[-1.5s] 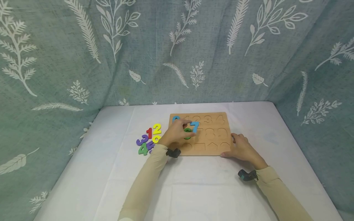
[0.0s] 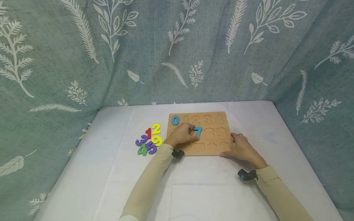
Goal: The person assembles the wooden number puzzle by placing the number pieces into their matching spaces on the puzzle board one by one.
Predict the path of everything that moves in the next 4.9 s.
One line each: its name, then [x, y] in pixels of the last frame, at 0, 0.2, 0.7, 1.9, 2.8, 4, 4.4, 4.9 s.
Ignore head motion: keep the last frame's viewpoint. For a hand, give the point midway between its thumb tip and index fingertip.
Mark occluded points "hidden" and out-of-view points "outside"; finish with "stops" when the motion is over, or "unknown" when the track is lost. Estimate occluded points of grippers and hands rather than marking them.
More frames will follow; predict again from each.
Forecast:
left hand: [191, 134] [192, 134] [191, 134] [188, 127] [144, 123] [132, 151] [134, 152] [136, 154]

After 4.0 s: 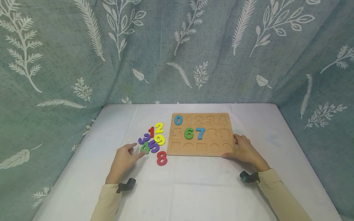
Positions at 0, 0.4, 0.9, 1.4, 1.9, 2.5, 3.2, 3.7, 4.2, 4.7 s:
green number 4 piece: [145, 147] [145, 147] [145, 147] [145, 148] [145, 147] [143, 146] [150, 139] [160, 131] [172, 123] [184, 117]
left hand: [135, 149] [137, 150] [139, 152] [138, 151] [137, 150] [136, 150] [143, 141] [152, 135] [165, 127] [179, 120]

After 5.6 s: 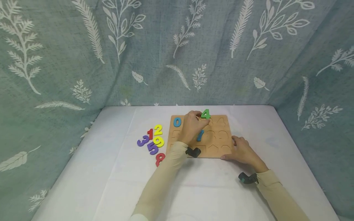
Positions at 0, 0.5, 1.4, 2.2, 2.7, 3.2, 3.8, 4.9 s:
green number 4 piece: [206, 114] [214, 116] [221, 122] stops
left hand: [199, 117] [208, 119] [214, 125] [214, 126] [215, 126] [205, 117] [183, 120] [127, 131]

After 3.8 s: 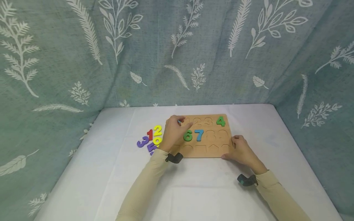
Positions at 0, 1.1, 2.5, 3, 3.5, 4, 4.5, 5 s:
purple number 5 piece: [152, 149] [152, 149] [152, 149] [153, 148] [153, 148] [150, 146] [156, 138] [165, 132]
left hand: [183, 121] [126, 132] [144, 150] [145, 151] [146, 150] [144, 147] [150, 139] [158, 134]

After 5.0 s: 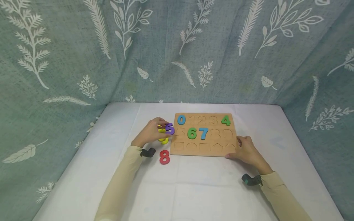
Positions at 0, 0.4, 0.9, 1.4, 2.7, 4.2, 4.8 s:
purple number 5 piece: [170, 129] [176, 130] [179, 132] stops
purple number 3 piece: [149, 135] [149, 135] [149, 135] [149, 135] [149, 135] [145, 137] [152, 128]
left hand: [163, 130] [170, 131] [173, 133] [174, 133] [138, 135] [140, 137] [146, 129]

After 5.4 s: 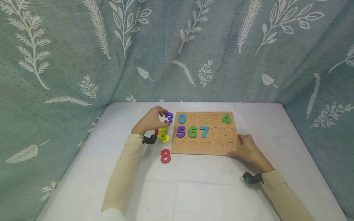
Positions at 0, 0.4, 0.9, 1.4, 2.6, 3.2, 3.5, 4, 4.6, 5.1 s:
purple number 3 piece: [169, 118] [182, 114] [194, 111] [205, 113] [214, 118] stops
left hand: [162, 119] [176, 115] [189, 112] [199, 116] [207, 120] stops

